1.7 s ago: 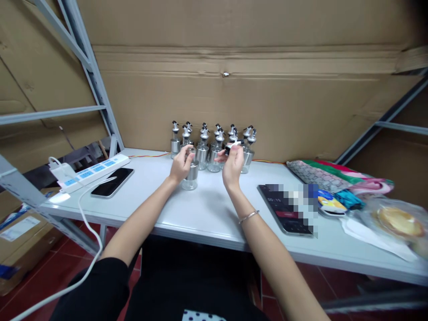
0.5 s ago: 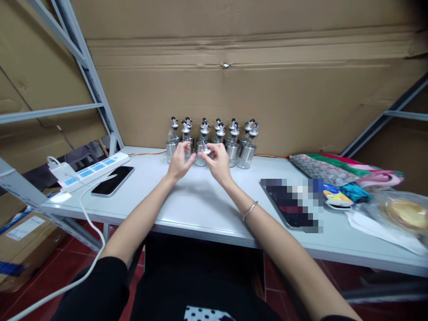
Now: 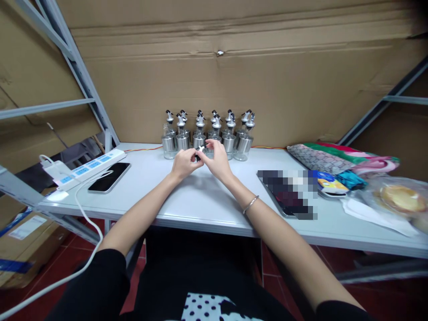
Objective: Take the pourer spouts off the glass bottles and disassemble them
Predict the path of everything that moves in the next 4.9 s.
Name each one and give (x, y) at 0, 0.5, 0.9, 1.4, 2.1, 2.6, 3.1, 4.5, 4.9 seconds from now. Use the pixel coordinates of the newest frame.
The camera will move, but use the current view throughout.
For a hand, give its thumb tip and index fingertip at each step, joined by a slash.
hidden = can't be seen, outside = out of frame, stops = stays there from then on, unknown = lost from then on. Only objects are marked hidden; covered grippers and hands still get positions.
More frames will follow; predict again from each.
silver pourer spout: (200, 152) (200, 156) (200, 160) (203, 161) (193, 154) (197, 156) (199, 162) (198, 154) (199, 156)
black spout lever: hidden (204, 150) (202, 154) (219, 147) (214, 171) (209, 167) hidden (209, 167) (209, 167)
left hand: (202, 159)/(195, 161) (204, 161)/(198, 158) (205, 165)/(200, 168) (209, 165)/(204, 166) (201, 156)/(194, 161) (202, 159)/(197, 164) (203, 165)/(200, 170) (197, 154)/(202, 157) (198, 156)/(203, 155)
right hand: (198, 152)/(202, 144) (201, 150)/(201, 146) (195, 159)/(196, 153) (224, 136)/(214, 150) (221, 168)/(215, 169) (212, 165)/(210, 169) (204, 156)/(203, 159) (206, 157)/(213, 166) (208, 171)/(210, 177)

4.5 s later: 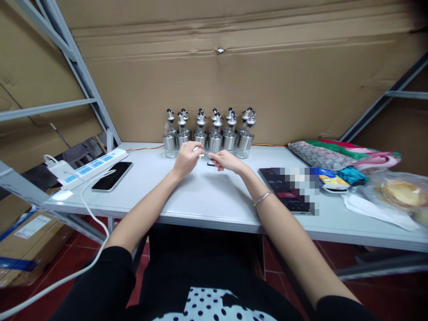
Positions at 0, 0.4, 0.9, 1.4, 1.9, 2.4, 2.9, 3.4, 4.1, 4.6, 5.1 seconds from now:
silver pourer spout: (199, 152) (200, 154) (200, 153) (201, 153) (204, 151) (204, 152) (205, 152) (211, 154) (211, 149) (203, 150) (206, 149)
left hand: (198, 152)/(204, 155) (200, 154)/(204, 153) (204, 153)/(205, 155) (198, 146)/(206, 148) (208, 158)/(209, 145) (206, 158)/(209, 147) (211, 159)/(208, 148) (209, 156)/(205, 157) (210, 144)/(200, 158) (201, 142)/(197, 156) (203, 151)/(202, 149)
right hand: (207, 155)/(215, 163) (210, 169)/(212, 174) (208, 165)/(212, 171) (200, 159)/(200, 159) (208, 149)/(214, 158) (203, 146)/(209, 159) (208, 146)/(213, 160) (211, 142)/(216, 157) (216, 138)/(221, 156) (207, 144)/(212, 154) (208, 137)/(210, 154)

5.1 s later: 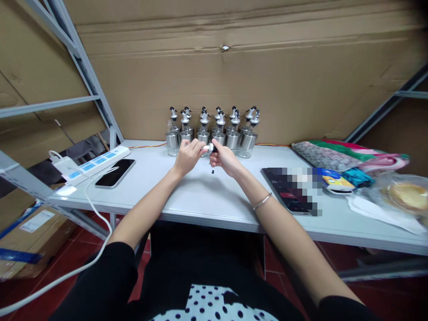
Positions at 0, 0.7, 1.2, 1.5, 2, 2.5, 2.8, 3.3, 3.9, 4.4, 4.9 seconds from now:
silver pourer spout: (209, 148) (202, 146) (197, 148) (197, 148) (202, 148) (201, 148) (194, 151) (204, 150) (202, 153) (199, 152) (198, 152)
black round spout stopper: (214, 149) (206, 147) (201, 148) (201, 147) (206, 150) (204, 150) (199, 153) (208, 152) (207, 153) (204, 152) (202, 153)
left hand: (206, 150)/(204, 147) (201, 144)/(198, 149) (199, 140)/(192, 149) (200, 140)/(193, 150) (200, 145)/(200, 150) (201, 143)/(197, 151) (197, 140)/(192, 151) (204, 148)/(203, 149) (208, 159)/(207, 151) (205, 158)/(203, 151) (202, 153)/(202, 153)
right hand: (211, 136)/(212, 152) (202, 146)/(209, 149) (201, 153)/(202, 156) (202, 153)/(202, 156) (206, 144)/(209, 150) (203, 150)/(210, 150) (211, 152)/(211, 156) (206, 144)/(209, 151) (203, 151)/(209, 154) (202, 156)/(207, 154) (204, 155)/(202, 158)

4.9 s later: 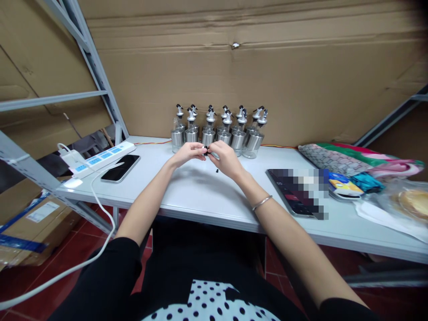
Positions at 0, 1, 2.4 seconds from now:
left hand: (208, 151)/(207, 151) (212, 159)/(209, 147) (211, 153)/(208, 148)
right hand: (209, 153)/(207, 157) (209, 151)/(212, 150) (211, 150)/(212, 146)

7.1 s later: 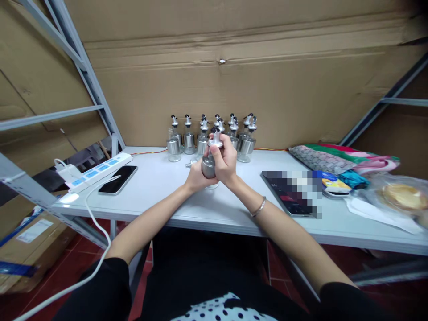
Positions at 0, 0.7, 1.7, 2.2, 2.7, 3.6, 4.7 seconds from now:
glass bottle with steel sleeve: (210, 169) (215, 163) (197, 149) (190, 144) stops
silver pourer spout: (216, 140) (238, 130) (220, 142) (215, 148) (206, 151) (207, 154) (204, 159)
black spout lever: (216, 130) (243, 119) hidden hidden (206, 143) (211, 144) (206, 151)
right hand: (211, 145)/(209, 138) (236, 132)/(229, 120) (216, 144)/(217, 137) (208, 150)/(210, 144) (203, 152)/(206, 153) (211, 147)/(209, 143) (205, 154)/(201, 152)

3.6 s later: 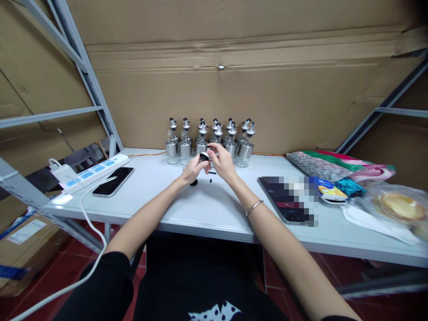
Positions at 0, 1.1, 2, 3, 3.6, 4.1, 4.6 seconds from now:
silver pourer spout: (204, 158) (201, 163) (194, 160) (194, 159) (195, 159) (196, 161) (187, 152)
black spout lever: (208, 148) (203, 155) (214, 174) (216, 176) (213, 176) (212, 173) (211, 172)
left hand: (209, 162)/(208, 162) (210, 170)/(204, 172) (205, 164)/(199, 165) (205, 163)/(198, 165) (205, 164)/(198, 165) (206, 164)/(198, 166) (197, 156)/(191, 160)
right hand: (208, 151)/(206, 147) (202, 157)/(198, 155) (215, 171)/(214, 174) (221, 174)/(214, 176) (218, 177)/(212, 178) (211, 170)/(209, 172) (208, 176)/(211, 183)

